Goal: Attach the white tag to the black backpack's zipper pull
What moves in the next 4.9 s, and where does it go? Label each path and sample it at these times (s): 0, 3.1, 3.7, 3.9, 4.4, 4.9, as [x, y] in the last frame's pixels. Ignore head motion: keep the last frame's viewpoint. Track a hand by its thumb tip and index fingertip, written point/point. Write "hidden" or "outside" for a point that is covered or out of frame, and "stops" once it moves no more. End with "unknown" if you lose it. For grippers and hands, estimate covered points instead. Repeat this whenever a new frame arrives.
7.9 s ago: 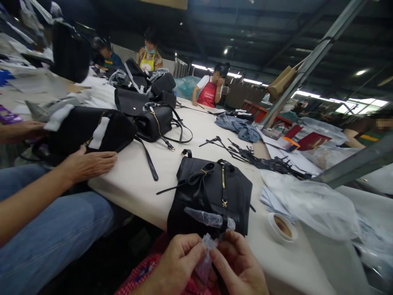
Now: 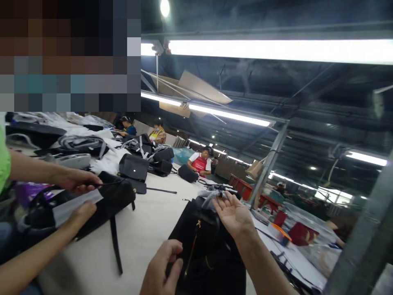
black backpack: [208, 250] [200, 261] [200, 261] [198, 255] [196, 252] [193, 253]
small white paper tag: hidden hidden [247, 265] [199, 239] [196, 246] [193, 246]
left hand: [179, 260]/[182, 254] [199, 232]/[198, 238] [198, 231]/[197, 238] [194, 232]/[196, 239] [198, 233]/[197, 242] [196, 228]/[194, 241]
right hand: [231, 195]/[226, 188] outside [244, 263]/[244, 275] [199, 240]/[196, 250] [195, 237]/[196, 250] [199, 244]/[198, 247]

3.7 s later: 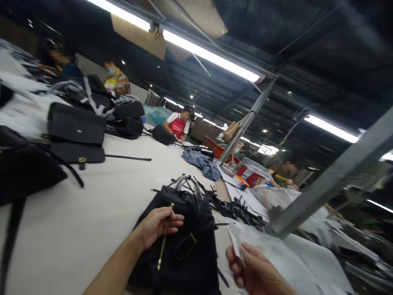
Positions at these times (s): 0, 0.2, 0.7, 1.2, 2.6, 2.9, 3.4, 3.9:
black backpack: [177, 244] [174, 237] [172, 235] [168, 232] stops
small white paper tag: [235, 244] [176, 228] [172, 227] [168, 224] [164, 224] [162, 224] [162, 218] [163, 217]
left hand: [173, 208]/[173, 217] [169, 209]/[171, 218] [175, 213]/[173, 221] [171, 206]/[168, 218] [164, 219]/[161, 212] [165, 217]/[161, 211] [162, 215]/[163, 215] [158, 209]/[161, 215]
right hand: [233, 245]/[230, 253] [177, 235]/[172, 239] [171, 215]/[171, 229] [175, 217]/[173, 224] [171, 222]/[169, 221] [164, 215]/[167, 220] [163, 212]/[165, 221] [161, 211]/[163, 221]

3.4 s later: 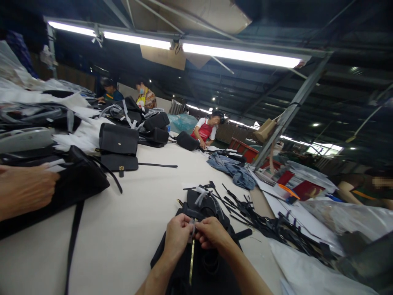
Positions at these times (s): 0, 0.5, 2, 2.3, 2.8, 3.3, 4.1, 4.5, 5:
small white paper tag: [192, 229] [192, 228] [195, 232] [196, 233] [197, 237] [195, 230] [197, 229] [194, 233] [194, 236]
left hand: [192, 226]/[192, 226] [187, 219]/[190, 226] [191, 227]/[196, 232] [195, 229]/[199, 237] [201, 226]/[197, 234] [195, 235]/[195, 232] [195, 234]/[198, 236] [193, 230]/[194, 230] [191, 229]/[192, 229]

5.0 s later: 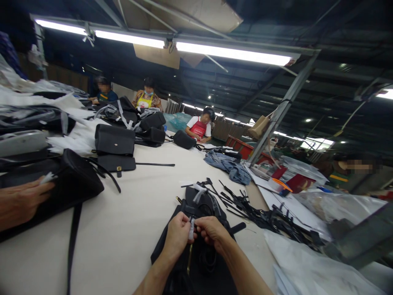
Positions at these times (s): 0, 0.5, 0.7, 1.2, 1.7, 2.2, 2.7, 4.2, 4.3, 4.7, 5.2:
right hand: [192, 217]/[197, 228] [193, 217]/[197, 226] [193, 215]/[194, 224] [195, 220]/[197, 225] [196, 221]/[196, 219] [195, 222]/[195, 226] [192, 221]/[194, 225] unknown

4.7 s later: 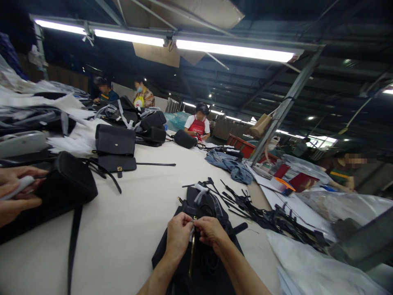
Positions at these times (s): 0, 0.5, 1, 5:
black backpack: [198, 245] [198, 245] [198, 247] [202, 254]
left hand: [190, 224]/[192, 224] [191, 224]/[197, 228] [192, 216]/[193, 226] [198, 224]/[195, 231]

